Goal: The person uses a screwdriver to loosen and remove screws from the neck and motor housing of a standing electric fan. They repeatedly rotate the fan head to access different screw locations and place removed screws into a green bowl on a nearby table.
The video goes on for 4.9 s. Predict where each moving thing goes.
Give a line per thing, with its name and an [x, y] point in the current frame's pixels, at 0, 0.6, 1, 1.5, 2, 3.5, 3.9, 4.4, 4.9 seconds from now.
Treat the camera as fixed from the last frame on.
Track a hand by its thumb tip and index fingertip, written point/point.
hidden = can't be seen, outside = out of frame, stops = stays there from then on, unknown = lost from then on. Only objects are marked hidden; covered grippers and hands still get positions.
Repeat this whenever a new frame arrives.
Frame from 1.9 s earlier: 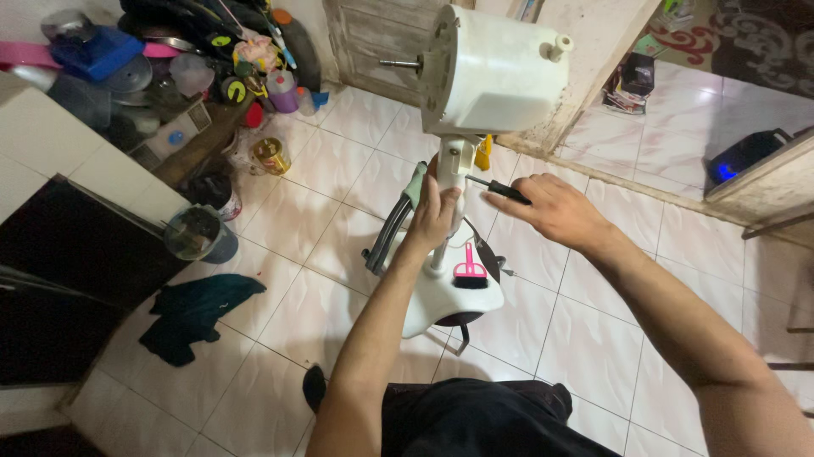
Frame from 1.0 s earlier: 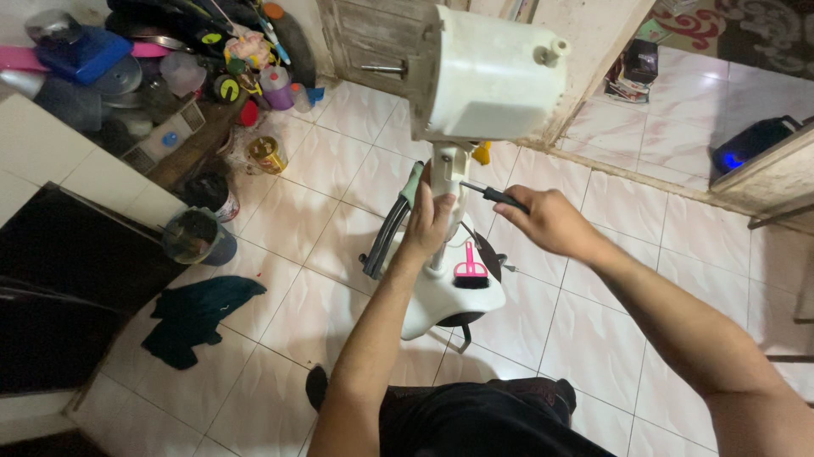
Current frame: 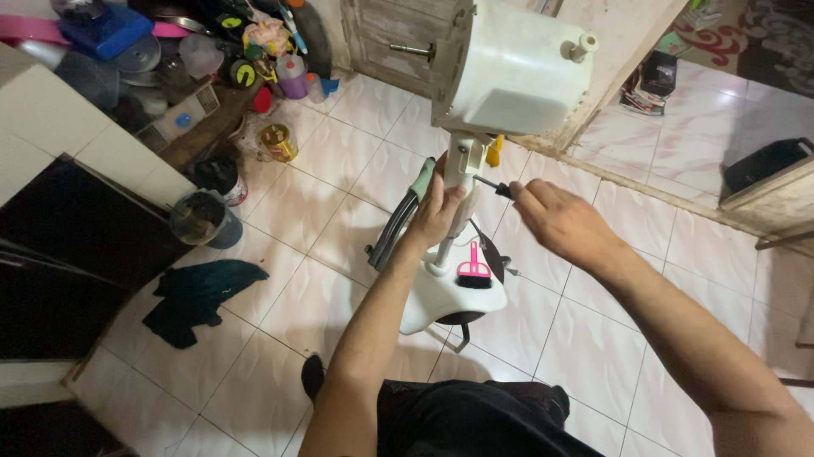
white standing fan: [467, 152] [472, 151] [472, 152] [469, 152] [469, 154] [468, 172] [454, 179] [449, 160] [449, 160]
black-handled screwdriver: [502, 189] [503, 185] [505, 180] [492, 178] [487, 178] [526, 247] [534, 230] outside outside
left hand: [462, 186]/[449, 150] [465, 179]/[459, 146] [472, 186]/[454, 153] [469, 187]/[450, 153] [468, 188]/[451, 154] [476, 185]/[463, 142] [484, 201]/[446, 170] [689, 305]/[701, 270] outside
right hand: [512, 205]/[517, 187] [514, 205]/[515, 181] [509, 183]/[500, 194] [490, 181]/[500, 188] [489, 186]/[498, 186] [524, 228]/[517, 238] [531, 230]/[520, 213] outside outside

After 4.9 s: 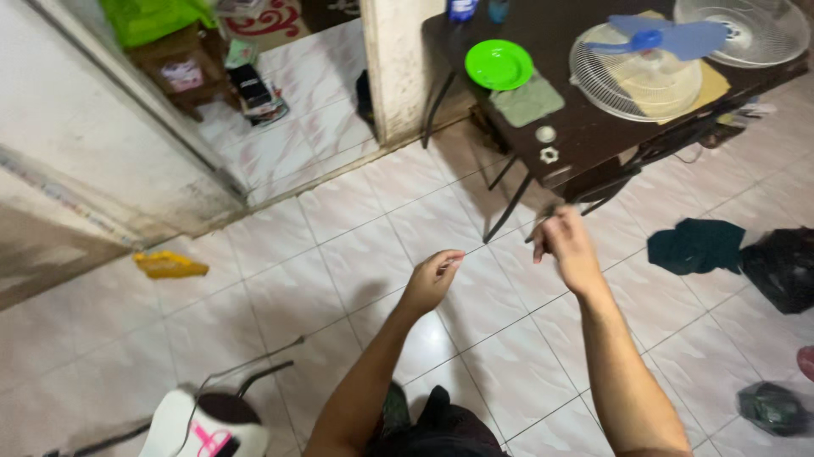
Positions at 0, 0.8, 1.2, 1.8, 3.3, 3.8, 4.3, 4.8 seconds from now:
white standing fan: [197, 429] [197, 429] [197, 429] [197, 429] [197, 429] [197, 429] [197, 429] outside
black-handled screwdriver: [544, 226] [533, 77] [554, 70] [547, 51] hidden outside outside outside
left hand: [455, 265]/[460, 253] [467, 81]/[466, 78] [465, 83]/[465, 83] [490, 68]/[484, 67] outside outside outside outside
right hand: [551, 221]/[545, 220] [535, 80]/[534, 79] [554, 71]/[544, 76] [547, 51]/[543, 57] [199, 328]/[214, 343] outside outside outside

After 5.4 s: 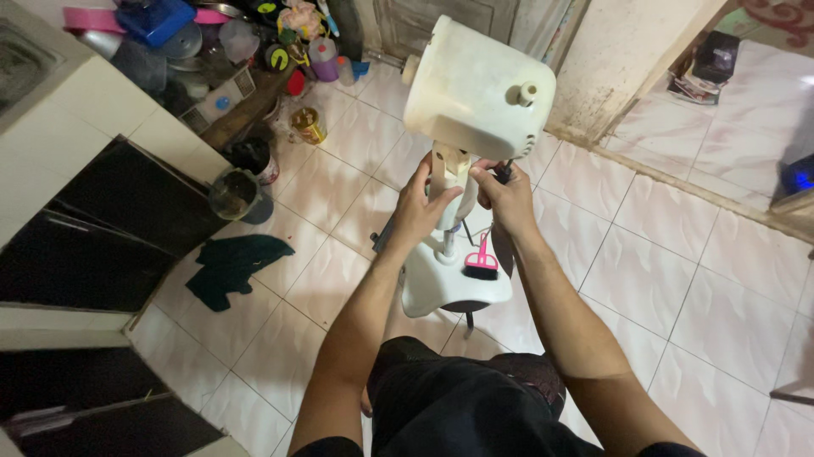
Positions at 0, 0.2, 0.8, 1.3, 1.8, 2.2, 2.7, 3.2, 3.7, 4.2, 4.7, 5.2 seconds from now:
white standing fan: [454, 168] [454, 165] [452, 149] [455, 172] [455, 172] [444, 170] [444, 168] [443, 159] [446, 157] [442, 172] [450, 167] [449, 162]
black-handled screwdriver: [504, 171] [505, 173] [503, 173] [525, 209] [531, 177] [487, 177] [535, 214] [593, 224] [587, 237] [583, 228] [512, 254] [495, 192]
left hand: [460, 188]/[437, 147] [461, 188]/[430, 141] [467, 184]/[476, 162] [486, 208]/[492, 194] [425, 206]/[423, 198] [412, 171]/[410, 161] [457, 189]/[452, 184] [451, 176]/[443, 171] [454, 176]/[445, 174] [447, 176]/[424, 158] [456, 176]/[429, 139] [467, 173]/[431, 147]
right hand: [476, 170]/[479, 169] [478, 170]/[481, 169] [481, 168]/[476, 168] [510, 202]/[503, 202] [514, 174]/[503, 171] [469, 170]/[458, 171] [522, 200]/[508, 196] [586, 202]/[568, 200] [580, 217]/[561, 218] [575, 234]/[573, 220] [510, 264]/[512, 244] [496, 204]/[502, 191]

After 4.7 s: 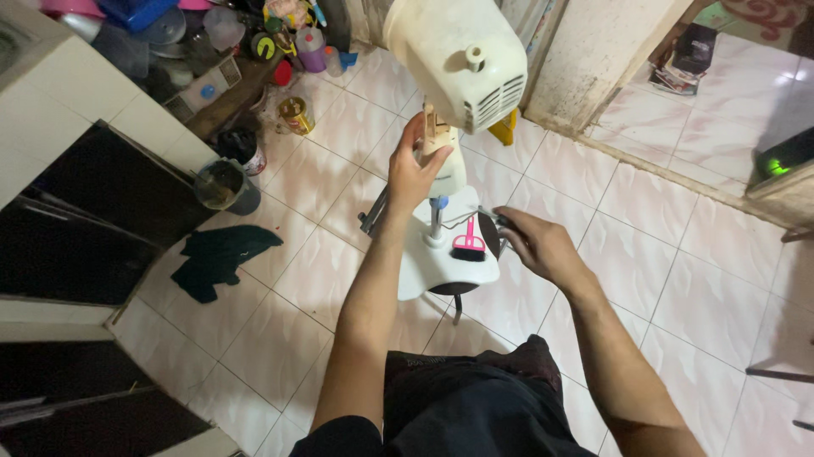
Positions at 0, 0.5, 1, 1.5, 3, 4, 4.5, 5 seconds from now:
black-handled screwdriver: [505, 222] [487, 162] [487, 157] [488, 158] stops
left hand: [449, 148]/[422, 111] [460, 142]/[423, 117] [460, 145]/[423, 120] [463, 149]/[428, 124] [460, 160]/[437, 131] stops
right hand: [503, 232]/[504, 212] [488, 174]/[494, 161] [493, 163]/[489, 163] [492, 171]/[498, 150] [506, 156]/[495, 160] [500, 177]/[506, 169] [506, 165]/[501, 173] [500, 175]/[505, 172]

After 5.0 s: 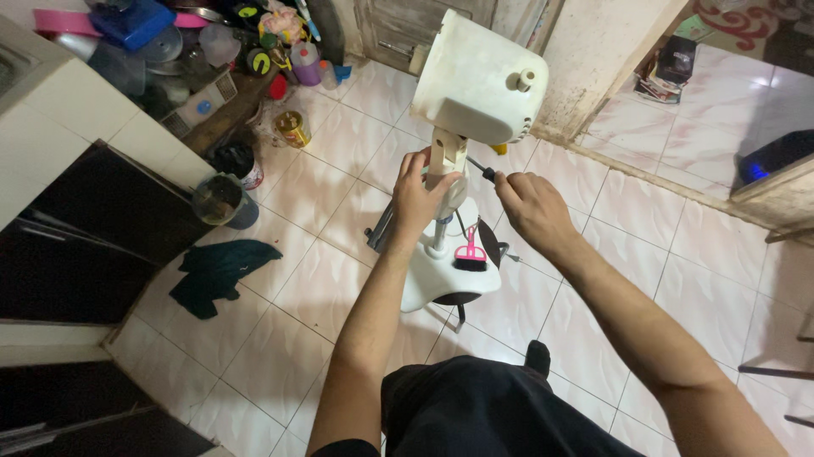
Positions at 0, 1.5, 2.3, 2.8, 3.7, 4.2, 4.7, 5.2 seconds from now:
left hand: [458, 175]/[432, 148] [458, 175]/[432, 149] [458, 176]/[432, 151] [458, 177]/[432, 150] [443, 179]/[411, 142] [429, 99]/[402, 54] [427, 139]/[394, 72] [463, 170]/[434, 137]
right hand: [497, 188]/[501, 185] [499, 183]/[498, 168] [494, 194]/[490, 167] [489, 193]/[496, 177] [483, 190]/[477, 188] [490, 176]/[475, 189] [482, 179]/[494, 174] [487, 172]/[497, 140]

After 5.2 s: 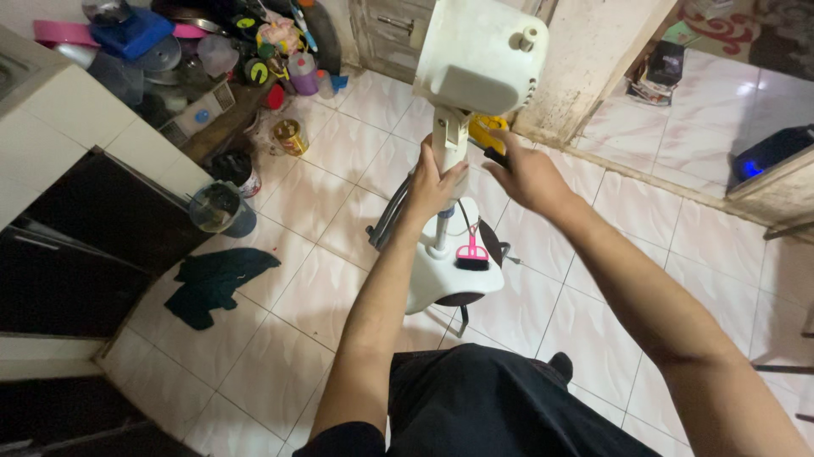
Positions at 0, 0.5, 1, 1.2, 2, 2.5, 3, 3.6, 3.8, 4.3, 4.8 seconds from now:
black-handled screwdriver: [493, 155] [488, 159] [474, 147] [490, 161] [502, 167] [494, 161] [482, 153] [479, 152] [501, 164] [491, 183] [485, 180]
left hand: [465, 164]/[436, 131] [462, 166]/[436, 134] [459, 167]/[434, 133] [459, 166]/[435, 133] [468, 169]/[440, 135] [469, 169]/[442, 136] [464, 171]/[437, 139] [464, 170]/[438, 134] [464, 172]/[438, 136] [461, 180]/[438, 144] [459, 179]/[433, 143]
right hand: [489, 163]/[499, 133] [489, 139]/[485, 168] [474, 146]/[485, 169] [479, 134]/[481, 168] [495, 156]/[484, 173] [495, 172]/[513, 173] [483, 165]/[488, 152] [486, 150]/[482, 170] [505, 171]/[502, 180] [491, 191]/[489, 181] [484, 188]/[481, 174]

